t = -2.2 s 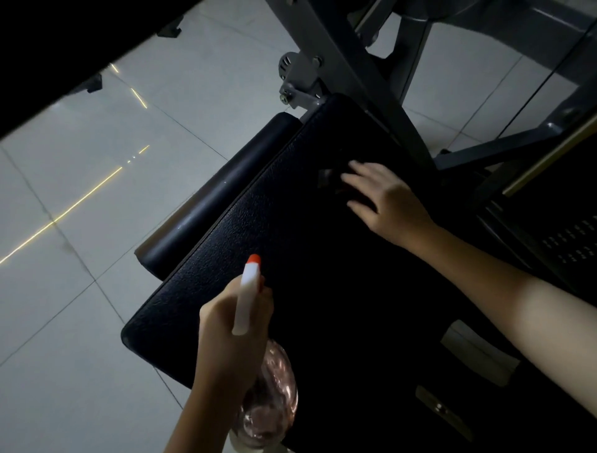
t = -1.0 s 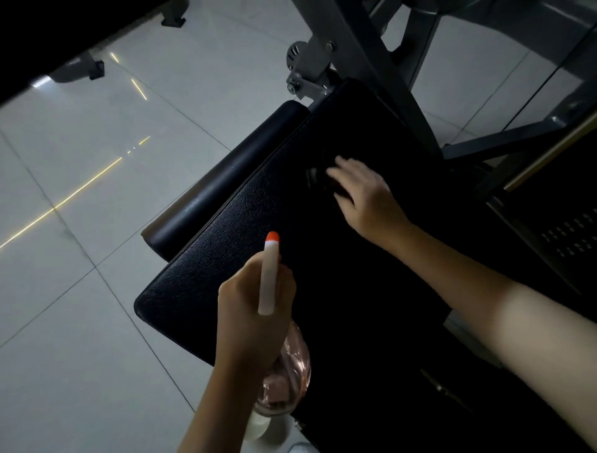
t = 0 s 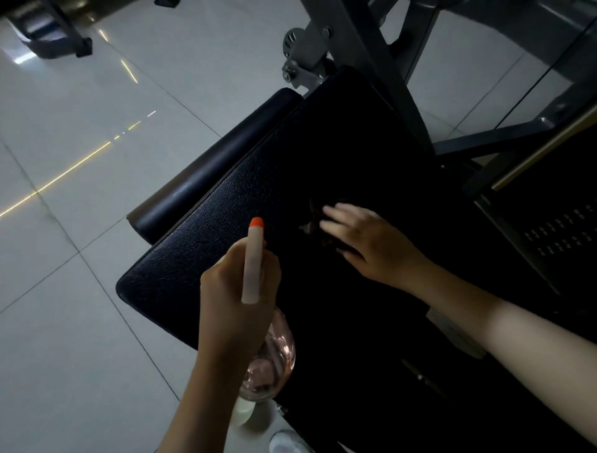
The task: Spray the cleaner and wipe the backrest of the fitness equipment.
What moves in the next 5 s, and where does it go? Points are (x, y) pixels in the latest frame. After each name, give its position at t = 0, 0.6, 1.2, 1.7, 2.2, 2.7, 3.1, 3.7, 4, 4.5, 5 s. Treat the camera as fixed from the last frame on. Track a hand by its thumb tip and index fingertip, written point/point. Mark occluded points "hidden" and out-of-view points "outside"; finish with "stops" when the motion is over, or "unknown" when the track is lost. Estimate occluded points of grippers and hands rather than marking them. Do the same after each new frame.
pink spray bottle with white head and red nozzle: (263, 323) (261, 413) outside outside outside outside outside outside outside outside outside
small dark cleaning cloth: (322, 226) (317, 216) (321, 223) (302, 223) (299, 264) (287, 280) (238, 289) (213, 323) (218, 314) (269, 318) (304, 263)
left hand: (270, 248)/(264, 269) (282, 314)/(281, 329) (222, 426)/(239, 423) outside/(254, 443) outside/(260, 451) outside/(244, 452) outside outside outside outside outside
right hand: (340, 248)/(320, 223) (328, 234)/(314, 206) (328, 241)/(320, 211) (312, 234)/(299, 205) (309, 281)/(298, 249) (302, 305)/(290, 275) (250, 312)/(235, 283) (237, 335)/(213, 316) (239, 321)/(217, 303) (293, 330)/(275, 308) (319, 280)/(307, 256)

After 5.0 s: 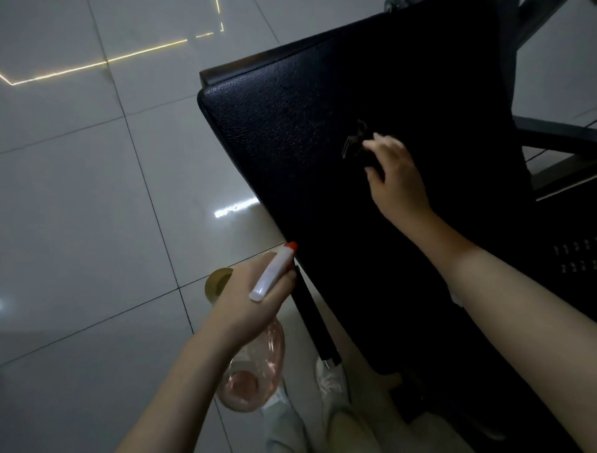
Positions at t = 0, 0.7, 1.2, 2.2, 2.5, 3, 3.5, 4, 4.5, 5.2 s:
pink spray bottle with white head and red nozzle: (260, 334) (253, 362) (264, 371) (270, 360) (250, 342) (252, 325) (244, 327) (223, 323) (221, 320) (251, 279)
small dark cleaning cloth: (362, 148) (364, 152) (369, 168) (395, 269) (396, 278) (382, 276) (365, 298) (335, 262) (306, 195) (352, 240)
left hand: (297, 267)/(291, 280) (314, 308)/(291, 320) (335, 341)/(322, 335) (332, 338)/(322, 332) (311, 324)/(306, 314) (310, 304)/(301, 298) (300, 304)/(292, 302) (279, 287)/(268, 292) (277, 282)/(267, 289) (316, 243)/(304, 256)
right hand: (369, 167)/(366, 144) (369, 170)/(366, 143) (373, 190)/(373, 162) (381, 279)/(396, 262) (376, 286)/(394, 270) (356, 285)/(378, 271) (347, 311)/(360, 289) (334, 285)/(338, 258) (303, 227)/(301, 206) (349, 255)/(357, 239)

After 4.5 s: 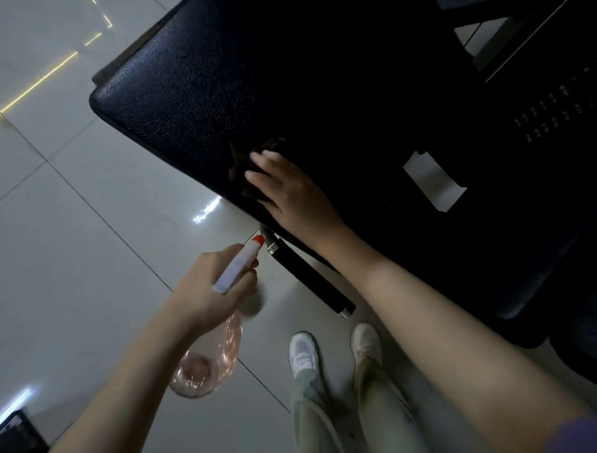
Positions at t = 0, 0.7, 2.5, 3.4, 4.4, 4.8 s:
pink spray bottle with white head and red nozzle: (218, 322) (227, 273) (267, 29) (263, 9) (257, 1) outside
small dark cleaning cloth: (256, 166) (320, 192) (324, 163) (397, 75) (308, 80) (366, 18)
left hand: (258, 263)/(253, 274) (276, 211)/(273, 227) outside outside outside outside
right hand: (266, 199)/(256, 179) (323, 208)/(324, 189) (325, 178)/(329, 156) (390, 86)/(404, 66) (311, 104)/(305, 87) (353, 35)/(362, 16)

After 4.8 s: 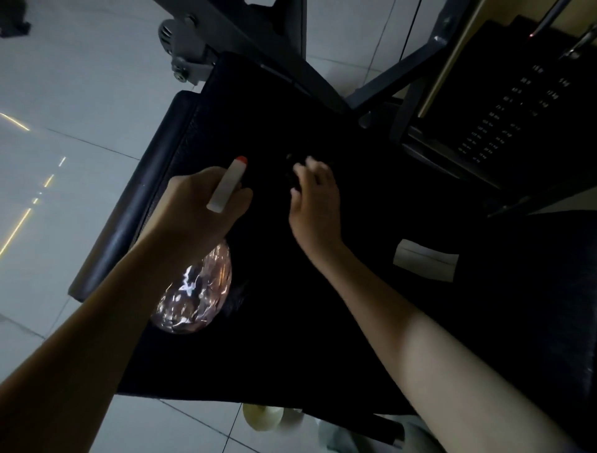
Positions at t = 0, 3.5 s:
pink spray bottle with white head and red nozzle: (205, 254) (224, 150)
small dark cleaning cloth: (300, 172) (269, 126)
left hand: (249, 186)/(232, 206) (247, 99)/(239, 69)
right hand: (295, 191)/(296, 169) (273, 157)/(267, 127)

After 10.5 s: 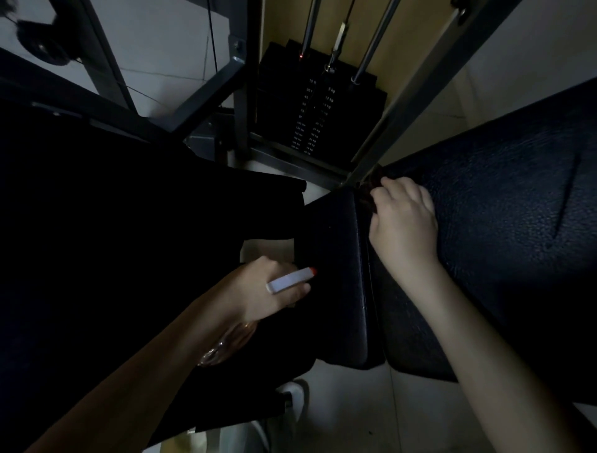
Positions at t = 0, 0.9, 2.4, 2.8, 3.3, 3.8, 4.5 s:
pink spray bottle with white head and red nozzle: (246, 322) (228, 364) (224, 320) (223, 320) (222, 321) (224, 318) (223, 316)
small dark cleaning cloth: (377, 189) (368, 202) (321, 245) (331, 223) (324, 319) (295, 307) (292, 214)
left hand: (312, 282)/(311, 290) (278, 314)/(279, 299) (261, 266)/(257, 268) (259, 267)/(260, 243) (259, 266)/(258, 243) (259, 261)/(257, 245) (261, 256)/(254, 265)
right hand: (386, 215)/(380, 203) (382, 227)/(378, 214) (333, 293)/(325, 275) (336, 255)/(330, 230) (328, 350)/(321, 338) (283, 344)/(287, 331) (281, 242)/(279, 230)

